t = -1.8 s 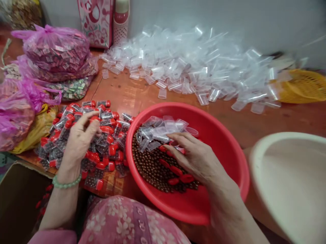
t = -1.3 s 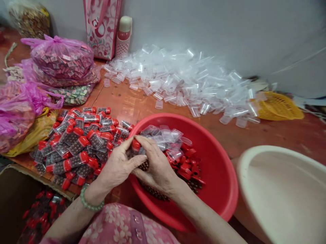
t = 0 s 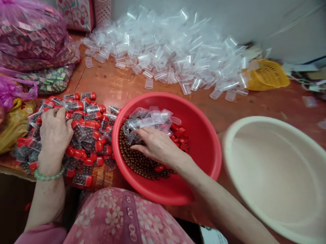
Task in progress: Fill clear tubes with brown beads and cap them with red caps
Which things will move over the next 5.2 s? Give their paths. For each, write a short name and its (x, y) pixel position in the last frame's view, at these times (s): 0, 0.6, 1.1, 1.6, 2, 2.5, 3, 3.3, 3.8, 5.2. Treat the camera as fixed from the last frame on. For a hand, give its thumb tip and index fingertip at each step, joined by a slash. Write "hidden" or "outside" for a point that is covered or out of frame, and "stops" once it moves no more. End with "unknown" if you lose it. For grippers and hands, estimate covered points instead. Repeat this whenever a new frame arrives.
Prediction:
clear plastic tube: hidden (131, 145) (132, 147) (135, 145) (138, 143) (143, 139) (151, 140) (151, 138) (150, 137) (150, 142)
left hand: (77, 118)/(73, 108) (113, 146)/(114, 135) (123, 150)/(129, 137) (135, 145)/(135, 144) (135, 144)/(136, 142) (139, 135)/(151, 130) (158, 147)/(165, 133) (158, 143)/(162, 137) (161, 146)/(161, 137) (166, 153)/(156, 151)
right hand: (133, 145)/(134, 136) (134, 148)/(131, 143) (136, 149)/(133, 148) (152, 159)/(148, 160) (134, 155)/(129, 151) (141, 148)/(140, 145) (161, 144)/(154, 138) (163, 150)/(160, 151) (158, 153)/(152, 152) (160, 132)/(158, 126)

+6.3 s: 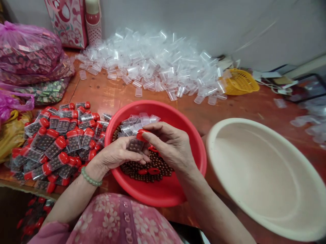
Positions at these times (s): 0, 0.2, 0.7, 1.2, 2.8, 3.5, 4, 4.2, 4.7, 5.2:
clear plastic tube: (135, 145) (135, 142) (130, 143) (128, 142) (123, 146) (97, 133) (86, 127) stops
red cap: (142, 136) (138, 134) (135, 132) (131, 132) hidden hidden (94, 124) stops
clear plastic tube: hidden hidden hidden hidden hidden (135, 143) (146, 152) (145, 154) (135, 167) (136, 161)
left hand: (148, 160)/(148, 150) (143, 147)/(148, 151) (127, 121)/(138, 145) (124, 122)/(135, 148) (122, 129)/(127, 144) (97, 127)/(95, 125) (126, 144)/(130, 142) (127, 143)/(129, 142) (128, 143)/(131, 145) (135, 162)/(142, 157)
right hand: (144, 133)/(143, 130) (139, 132)/(140, 131) (134, 129)/(137, 130) (133, 131)/(136, 131) (123, 153)/(122, 130) (135, 150)/(134, 144) (144, 150)/(144, 150) (145, 151)/(145, 151) (126, 168)/(132, 168) (131, 155)/(130, 155)

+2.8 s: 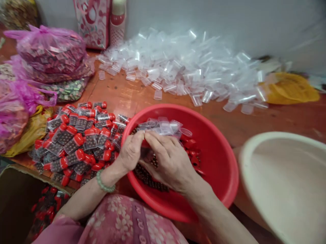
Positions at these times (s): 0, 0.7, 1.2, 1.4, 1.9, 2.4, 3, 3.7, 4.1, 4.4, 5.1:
clear plastic tube: (146, 150) (115, 133) (103, 126) stops
clear plastic tube: hidden (152, 147) (163, 159) (162, 161) (151, 173) (154, 167) (158, 160) (157, 148) (157, 144) (157, 145) (165, 148)
red cap: hidden hidden hidden hidden hidden hidden hidden (196, 137) (204, 124) (204, 134) (193, 148)
left hand: (143, 132)/(149, 148) (115, 127)/(112, 124) (145, 148)/(149, 147) (145, 147)/(148, 147) (147, 148)/(149, 150) (153, 168)/(162, 164) (164, 165)/(166, 161) (169, 154)/(166, 147) (176, 158)/(166, 146) (181, 154)/(168, 145) (187, 171)/(174, 147)
right hand: (142, 157)/(147, 134) (151, 155)/(150, 149) (161, 156)/(161, 157) (162, 158)/(162, 158) (141, 172)/(147, 173) (150, 160)/(147, 160) (161, 182)/(155, 181) (190, 143)/(183, 136) (196, 128)/(200, 121) (201, 136)/(197, 130) (236, 129)/(211, 133)

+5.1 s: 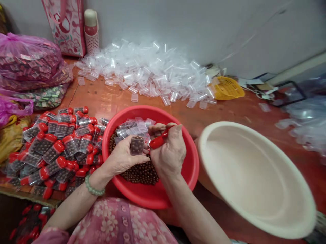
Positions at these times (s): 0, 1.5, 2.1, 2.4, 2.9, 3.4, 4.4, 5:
clear plastic tube: (138, 145) (132, 143) (133, 143) (132, 144) (134, 144) (132, 144) (129, 149) (131, 150)
red cap: (157, 142) (147, 145) (148, 131) (138, 135) (147, 137) (135, 137) (131, 139) (132, 139)
left hand: (154, 162)/(145, 143) (128, 156)/(139, 138) (136, 146)/(142, 141) (138, 146)/(145, 139) (137, 147)/(142, 142) (139, 149)/(146, 142) (127, 133)/(141, 140) (128, 133)/(138, 140)
right hand: (182, 123)/(168, 128) (147, 151)/(141, 136) (150, 134)/(144, 126) (139, 137)/(130, 129) (149, 137)/(140, 133) (135, 137)/(130, 132) (122, 155)/(126, 135) (123, 156)/(126, 133)

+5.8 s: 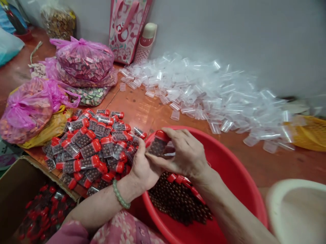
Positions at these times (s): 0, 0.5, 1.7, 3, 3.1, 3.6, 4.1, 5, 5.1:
clear plastic tube: (157, 146) (149, 146) (124, 129) stops
red cap: (162, 136) (152, 136) (127, 123) stops
clear plastic tube: hidden hidden hidden (175, 172) (176, 177) (173, 176) (171, 175) (184, 176) (186, 180)
left hand: (139, 137)/(168, 140) (137, 131)/(156, 134) (162, 158)/(174, 157) (167, 171)/(171, 170) (167, 167)/(172, 168) (163, 164)/(162, 164) (171, 157)/(183, 151) (195, 190)/(197, 185) (195, 188)/(195, 184)
right hand: (146, 153)/(156, 129) (141, 151)/(145, 131) (154, 129)/(150, 129) (169, 177)/(169, 170) (170, 182)/(170, 177) (157, 188)/(149, 181) (172, 184)/(166, 173) (206, 187)/(196, 181) (198, 187)/(187, 182)

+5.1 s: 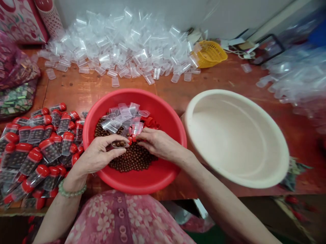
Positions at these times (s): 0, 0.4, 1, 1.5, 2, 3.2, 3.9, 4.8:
clear plastic tube: (120, 144) (120, 143) (114, 143) (110, 138) (107, 136) (112, 139) (112, 143) (107, 147)
red cap: hidden hidden hidden (135, 126) (132, 133) (123, 132) (110, 137) (106, 137)
left hand: (125, 148)/(129, 143) (127, 150)/(130, 139) (123, 151)/(125, 146) (122, 140)/(120, 140) (120, 137)/(116, 135) (123, 141)/(122, 136) (125, 149)/(122, 148) (117, 144)/(117, 150)
right hand: (140, 142)/(134, 142) (129, 145)/(129, 146) (131, 139)/(130, 140) (140, 122)/(134, 120) (132, 137)/(132, 131) (126, 133)/(118, 130) (113, 139)/(108, 138) (106, 157)/(100, 134)

